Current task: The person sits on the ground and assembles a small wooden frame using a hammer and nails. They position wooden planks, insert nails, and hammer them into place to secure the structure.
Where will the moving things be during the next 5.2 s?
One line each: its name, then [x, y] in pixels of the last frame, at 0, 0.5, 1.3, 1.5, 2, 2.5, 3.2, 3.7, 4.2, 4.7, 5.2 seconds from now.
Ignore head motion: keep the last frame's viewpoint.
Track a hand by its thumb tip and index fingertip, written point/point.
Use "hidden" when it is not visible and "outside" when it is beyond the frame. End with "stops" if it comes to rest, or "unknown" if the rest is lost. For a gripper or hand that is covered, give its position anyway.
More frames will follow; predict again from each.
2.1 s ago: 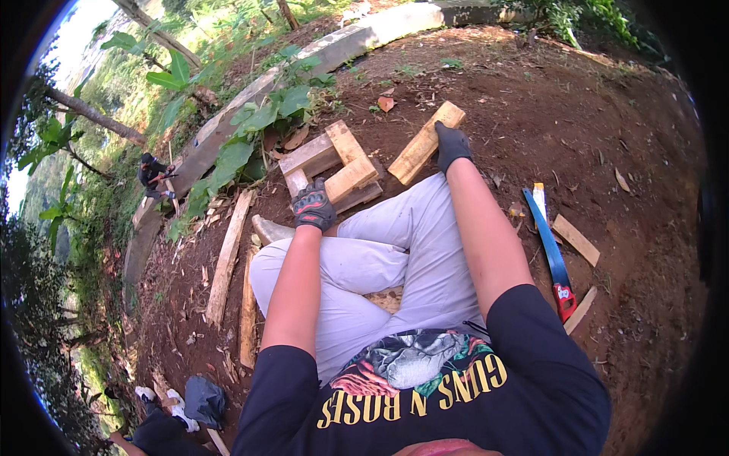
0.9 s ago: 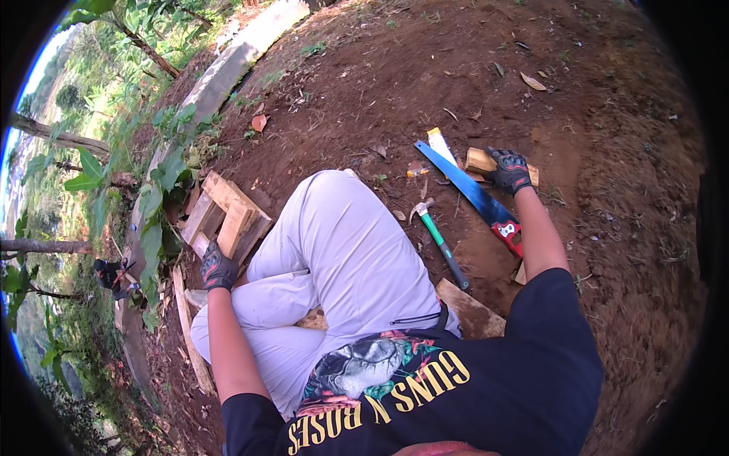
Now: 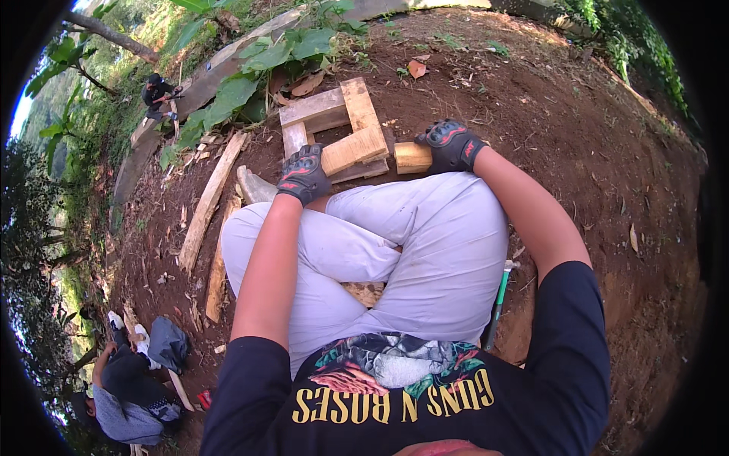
short flat wooden plank: [351, 152] [345, 154] [345, 161] [345, 163] [350, 163] [350, 161] [345, 165] [343, 164] [318, 116] [341, 78] [401, 60]
thick yellowish wooden block: [419, 156] [409, 152] [415, 160] [416, 162] [415, 166] [413, 163] [412, 167] [442, 161] [454, 166] stops
short flat wooden plank: [470, 209] [401, 168] [395, 169] [397, 170] [396, 175] [393, 172] [397, 174] [425, 167] hidden hidden hidden
left hand: [323, 175]/[320, 149] [361, 133]/[344, 134] unknown
right hand: [430, 170]/[421, 141] [423, 169]/[413, 138] [421, 181]/[413, 151] [423, 181]/[417, 150] [418, 182]/[408, 157] [412, 181]/[409, 156] [418, 182]/[412, 157] [443, 181]/[443, 149] [340, 122]/[355, 103] [363, 121]/[368, 99] [413, 97]/[424, 87]

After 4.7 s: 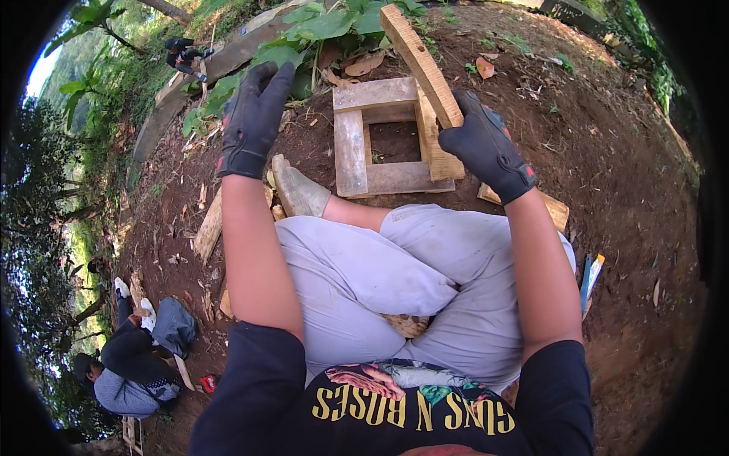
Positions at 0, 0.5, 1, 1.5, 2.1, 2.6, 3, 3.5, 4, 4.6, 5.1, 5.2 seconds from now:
short flat wooden plank: [427, 71] [500, 66] [493, 72] [514, 97] [585, 303] [576, 314] [569, 322] [560, 332] stops
thick yellowish wooden block: [524, 202] [524, 202] [524, 202] [524, 202] [524, 202] [524, 202] [524, 202] [524, 202] [524, 202] [535, 192] [472, 173] [469, 178]
long rough wooden plank: [212, 222] [243, 167] [236, 170] [109, 199] [106, 244] hidden hidden [614, 271] [603, 221] stops
left hand: [289, 71]/[278, 70] [246, 190]/[221, 182] [245, 194]/[215, 182] [150, 201]/[122, 204] [135, 167]/[140, 126] [601, 227]/[605, 146] [613, 266]/[620, 206] [380, 195]/[362, 164] [411, 190]/[387, 145] [415, 187]/[403, 155] stops
right hand: [448, 133]/[452, 104] [505, 114]/[513, 102] [503, 120]/[511, 104] [502, 129]/[524, 120] [564, 304]/[583, 303] [585, 306]/[644, 287] [603, 264]/[641, 225] [603, 269]/[617, 242] [561, 235]/[583, 204] [567, 215]/[564, 179] [496, 171]/[481, 142] [486, 175]/[472, 147]

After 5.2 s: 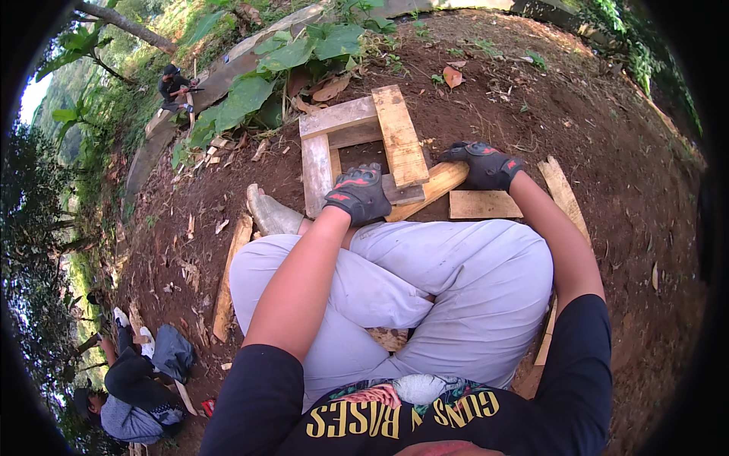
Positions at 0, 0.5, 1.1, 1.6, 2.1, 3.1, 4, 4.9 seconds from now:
thick yellowish wooden block: [432, 189] [426, 189] [397, 208] stops
short flat wooden plank: [490, 205] [490, 205] [489, 204] [465, 192] [446, 182] [436, 172] stops
long rough wooden plank: [571, 209] [571, 209] [571, 209] [571, 209] [571, 209] [575, 234] [438, 189] [437, 180]
left hand: [385, 204]/[374, 178] [386, 200]/[381, 173] [401, 208]/[385, 169] [404, 210]/[387, 165] [414, 197]/[388, 154] [411, 199]/[391, 157] [377, 205]/[374, 157] [406, 209]/[382, 167]
right hand: [457, 184]/[441, 158] [449, 183]/[435, 156] [504, 216]/[502, 184] [499, 213]/[494, 174] [465, 195]/[460, 155] [582, 272]/[593, 255] [501, 196]/[487, 163] [499, 199]/[484, 152]

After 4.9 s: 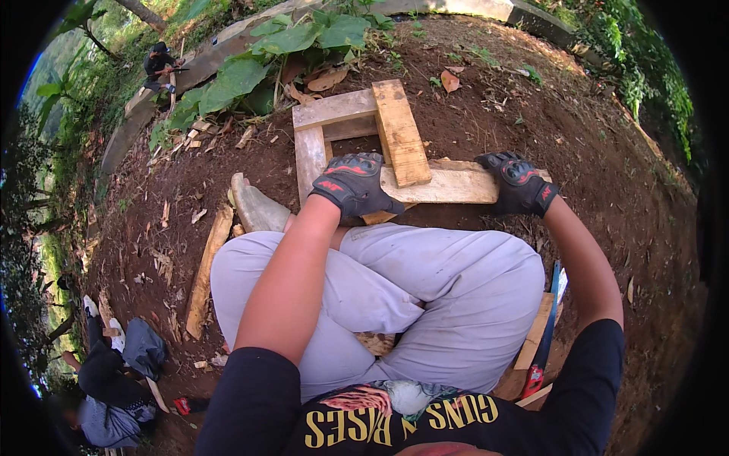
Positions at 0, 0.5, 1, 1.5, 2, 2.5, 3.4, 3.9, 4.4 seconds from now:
long rough wooden plank: [444, 186] [424, 182] [392, 190] [391, 187] [404, 184] [402, 181] [418, 163] [411, 161] [402, 155]
green-handled claw hammer: hidden hidden hidden hidden hidden [503, 347] [503, 347] [501, 335] [488, 346]
left hand: [400, 211]/[376, 165] [337, 139]/[291, 135] [330, 155]/[291, 131] [327, 141]/[302, 144] [385, 212]/[370, 152] [375, 205]/[372, 158] [359, 176]/[340, 136] [346, 167]/[326, 141] [343, 168]/[328, 145]
right hand: [491, 207]/[479, 159] [488, 207]/[475, 160] [446, 202]/[428, 158] [452, 203]/[445, 156] [444, 200]/[434, 156] [442, 199]/[428, 151] [528, 378]/[533, 376] [492, 337]/[498, 335] [480, 347]/[486, 342]

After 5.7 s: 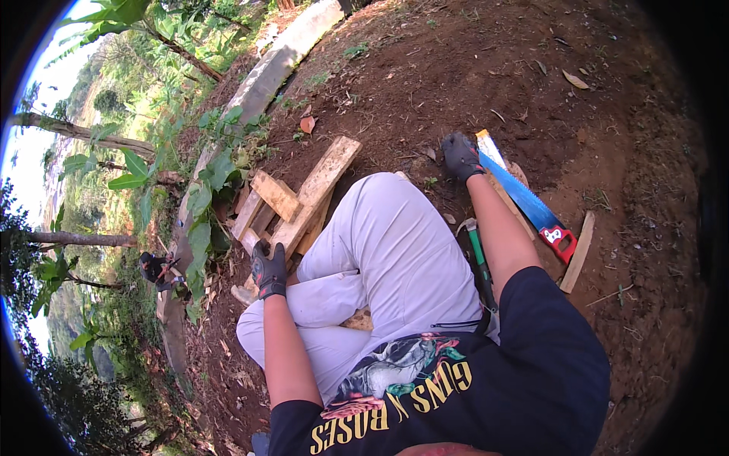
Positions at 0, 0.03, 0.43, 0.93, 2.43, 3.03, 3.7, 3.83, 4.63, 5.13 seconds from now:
left hand: [280, 246]/[263, 243] [279, 246]/[263, 242] [278, 247]/[262, 245] [278, 250]/[262, 246] [468, 207]/[460, 199] [461, 188]/[457, 184] [470, 202]/[460, 194] [471, 203]/[461, 196] [469, 192]/[458, 187] [469, 191]/[455, 185]
right hand: [447, 139]/[449, 142] [448, 137]/[450, 140] [447, 141]/[450, 141] [437, 144]/[443, 145] [484, 195]/[478, 186] [479, 191]/[478, 186] [481, 193]/[481, 191] [475, 190]/[475, 186] [480, 194]/[476, 181] [487, 217]/[486, 201]

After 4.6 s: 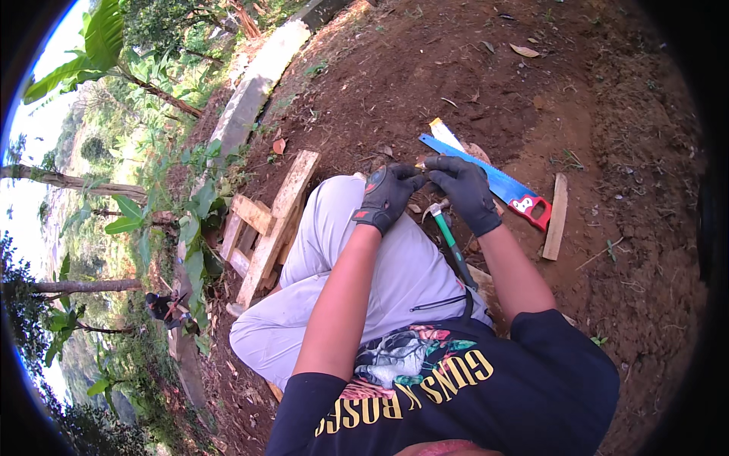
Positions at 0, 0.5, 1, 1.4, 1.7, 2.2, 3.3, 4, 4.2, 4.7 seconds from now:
green-handled claw hammer: [451, 243] [451, 243] [461, 236] [364, 119] [210, 180] [225, 205] [229, 179] [234, 169] [234, 169] [228, 183]
small metal nails: [425, 173] hidden hidden hidden hidden [263, 214] hidden hidden hidden hidden
left hand: [422, 176]/[414, 174] [422, 175]/[411, 173] [278, 197]/[277, 201] [268, 212]/[269, 212] [269, 213]/[271, 212] [266, 214]/[269, 214] [187, 246]/[193, 236] [189, 237]/[195, 229] [191, 230]/[196, 222] [184, 251]/[190, 240]
right hand: [433, 175]/[428, 165] [445, 196]/[444, 182] [475, 251]/[481, 249] [386, 157]/[395, 158] [242, 190]/[248, 185] [253, 208]/[260, 200] [258, 184]/[266, 181] [262, 175]/[270, 171] [262, 171]/[271, 167] [257, 184]/[264, 180]

